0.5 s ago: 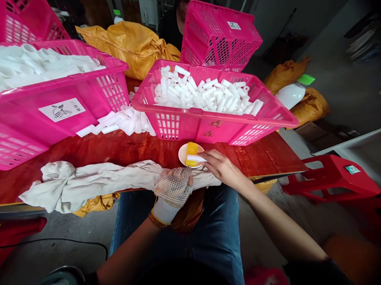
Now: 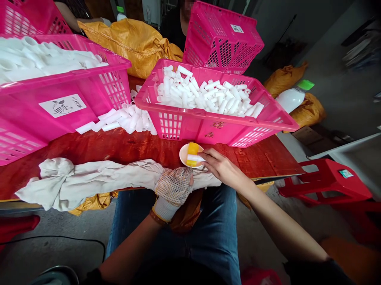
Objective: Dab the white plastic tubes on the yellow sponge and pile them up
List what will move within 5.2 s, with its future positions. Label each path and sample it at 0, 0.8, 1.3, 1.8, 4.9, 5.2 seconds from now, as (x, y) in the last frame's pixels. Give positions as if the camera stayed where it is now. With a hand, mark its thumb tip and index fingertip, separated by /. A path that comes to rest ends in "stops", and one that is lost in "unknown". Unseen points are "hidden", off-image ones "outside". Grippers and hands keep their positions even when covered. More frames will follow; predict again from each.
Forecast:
white plastic tube: (195, 158) (197, 158) (198, 160) (198, 156) (79, 154) (79, 154)
right hand: (203, 164)/(195, 155) (202, 164)/(196, 154) (202, 165)/(195, 158) (202, 163)/(196, 155) (264, 88)/(263, 96) (237, 134)/(225, 132)

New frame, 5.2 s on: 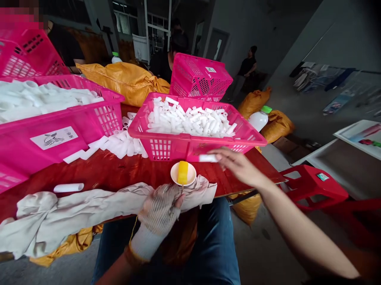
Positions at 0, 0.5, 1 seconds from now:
white plastic tube: (209, 158) (190, 170) (187, 171)
right hand: (218, 154)/(210, 152) (195, 174)/(189, 166) (194, 176)/(187, 168)

